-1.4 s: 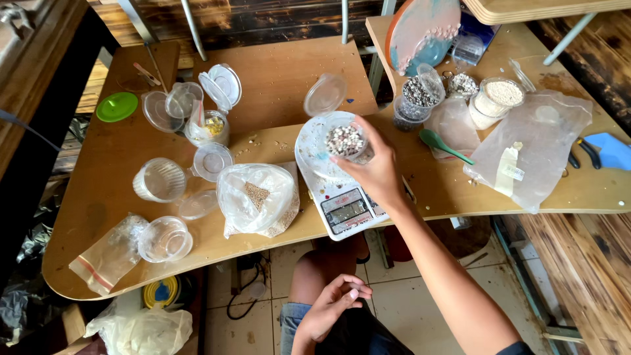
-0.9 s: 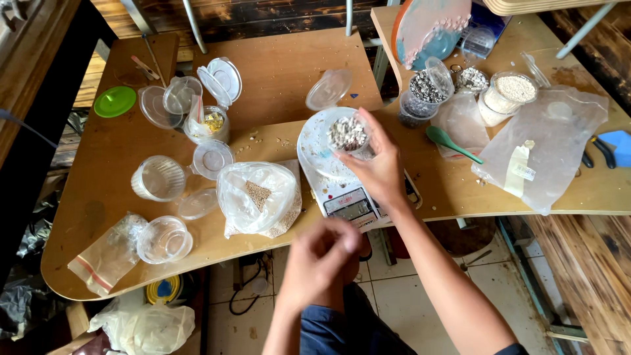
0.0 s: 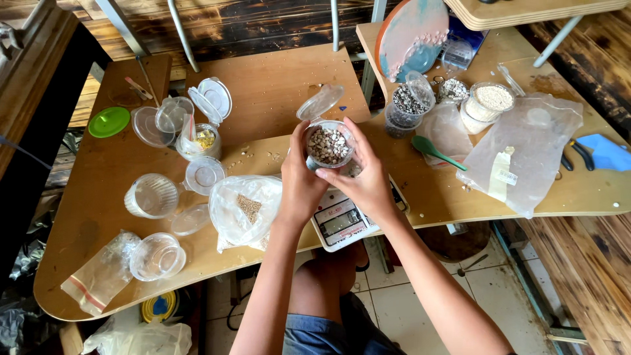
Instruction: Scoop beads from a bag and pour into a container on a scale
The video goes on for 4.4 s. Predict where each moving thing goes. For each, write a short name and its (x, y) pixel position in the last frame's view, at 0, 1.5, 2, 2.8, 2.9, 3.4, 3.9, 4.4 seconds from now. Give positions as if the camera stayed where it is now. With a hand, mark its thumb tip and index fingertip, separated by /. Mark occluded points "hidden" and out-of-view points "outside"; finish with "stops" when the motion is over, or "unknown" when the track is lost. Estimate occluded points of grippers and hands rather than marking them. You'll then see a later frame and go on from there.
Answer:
left hand: (338, 166)/(306, 118) (340, 178)/(304, 125) (338, 181)/(298, 126) (341, 177)/(300, 127) (341, 178)/(299, 128) (341, 177)/(301, 127) (340, 174)/(299, 126) (322, 164)/(292, 130)
right hand: (316, 172)/(348, 116) (336, 156)/(333, 151) (366, 153)/(362, 149) (339, 145)/(334, 142) (340, 150)/(335, 147) (359, 179)/(353, 174) (369, 169)/(366, 166) (429, 193)/(425, 186)

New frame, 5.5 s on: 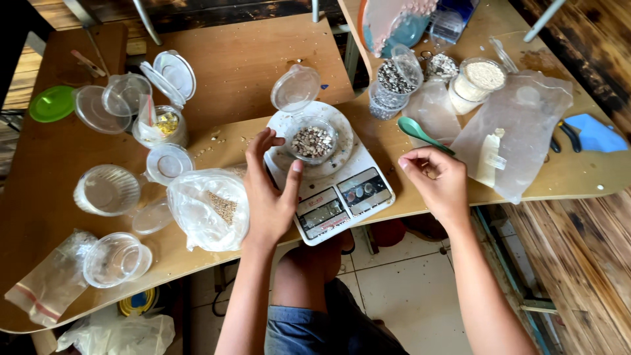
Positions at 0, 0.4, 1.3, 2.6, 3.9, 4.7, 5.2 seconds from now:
left hand: (297, 162)/(266, 129) (299, 164)/(264, 129) (206, 132)/(207, 131) (298, 133)/(304, 126) (274, 64)/(281, 55) (291, 68)/(297, 67) (261, 50)/(274, 41)
right hand: (399, 163)/(400, 158) (313, 134)/(311, 131) (397, 150)/(392, 146) (395, 150)/(390, 148) (399, 152)/(394, 151) (398, 156)/(392, 158) (394, 150)/(390, 152)

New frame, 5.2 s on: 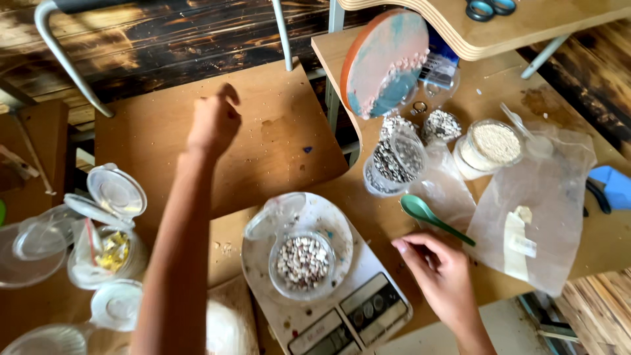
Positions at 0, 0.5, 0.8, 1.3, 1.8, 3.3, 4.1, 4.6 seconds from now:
left hand: (225, 119)/(239, 107) (208, 233)/(190, 243) (285, 263)/(278, 260) (295, 269)/(282, 269) (281, 337)/(266, 346) (233, 349)/(221, 345) (236, 351)/(224, 349) (236, 351)/(225, 348)
right hand: (399, 249)/(393, 248) (390, 244)/(388, 239) (395, 245)/(393, 240) (397, 246)/(393, 242) (396, 245)/(393, 242) outside (305, 281)/(304, 281) (313, 274)/(308, 281)

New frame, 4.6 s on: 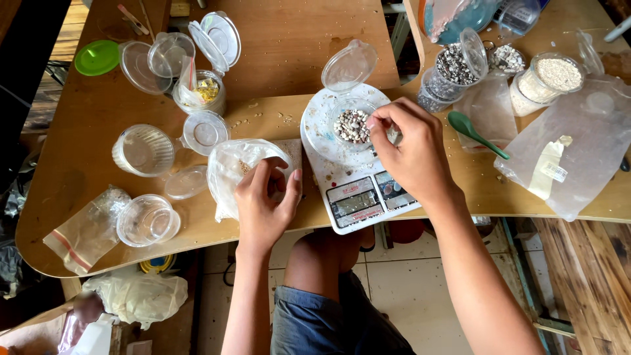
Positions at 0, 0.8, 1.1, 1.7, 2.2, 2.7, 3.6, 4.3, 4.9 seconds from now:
large empty plastic bag with label: (573, 146) (592, 136) (597, 137) (604, 129) stops
left hand: (296, 170)/(287, 169) (294, 175)/(286, 181) (288, 168)/(280, 175) (289, 166)/(280, 171) (295, 169)/(285, 177) (302, 177)/(294, 183) (301, 176)/(293, 174) stops
right hand: (372, 121)/(367, 125) (536, 175)/(545, 157) (523, 177)/(532, 165) (596, 163)/(604, 150) outside outside (368, 114)/(356, 100) (493, 143)/(488, 138) (513, 187)/(511, 180)

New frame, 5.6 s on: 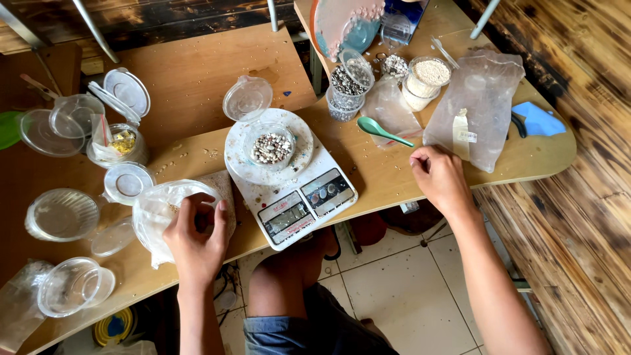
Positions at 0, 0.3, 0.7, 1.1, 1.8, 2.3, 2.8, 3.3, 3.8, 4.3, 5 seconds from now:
right hand: (413, 164)/(412, 161) (365, 156)/(360, 150) (269, 144)/(265, 141) (266, 143)/(258, 140) (324, 131)/(325, 141) (351, 152)/(356, 173) (350, 153)/(355, 174) (361, 149)/(365, 169) (390, 104)/(390, 120) (379, 76)/(376, 85) (377, 83)/(373, 87)

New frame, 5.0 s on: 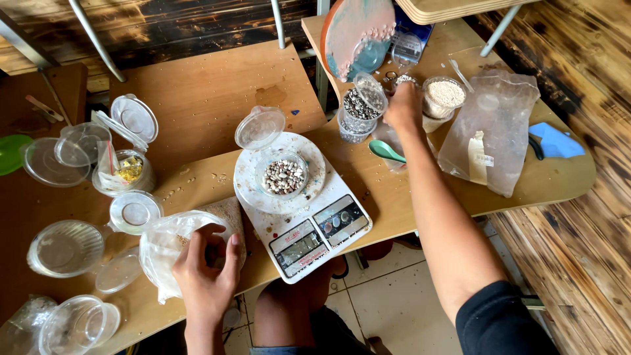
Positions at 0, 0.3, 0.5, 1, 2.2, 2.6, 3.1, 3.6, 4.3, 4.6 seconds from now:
small clear lidded cup of white beads: (405, 83) (405, 82) (405, 83) (404, 84) (392, 91) (390, 98) (397, 109) (399, 113) (415, 134) (420, 153)
left hand: (233, 236)/(225, 235) (232, 237)/(224, 236) (233, 235)/(224, 235) (231, 235)/(224, 235) (230, 234)/(224, 235) (229, 233)/(224, 237) (229, 232)/(224, 237) (223, 233)/(222, 235) (207, 239)/(211, 237) (211, 241)/(215, 240)
right hand: (389, 102)/(385, 106) (379, 100)/(379, 107) (380, 101)/(382, 104) (383, 97)/(389, 102) (387, 107)/(387, 107) (395, 112)/(395, 111) (403, 119)/(403, 118) (411, 119)/(411, 123) (427, 142)/(429, 144) (440, 157)/(443, 154)

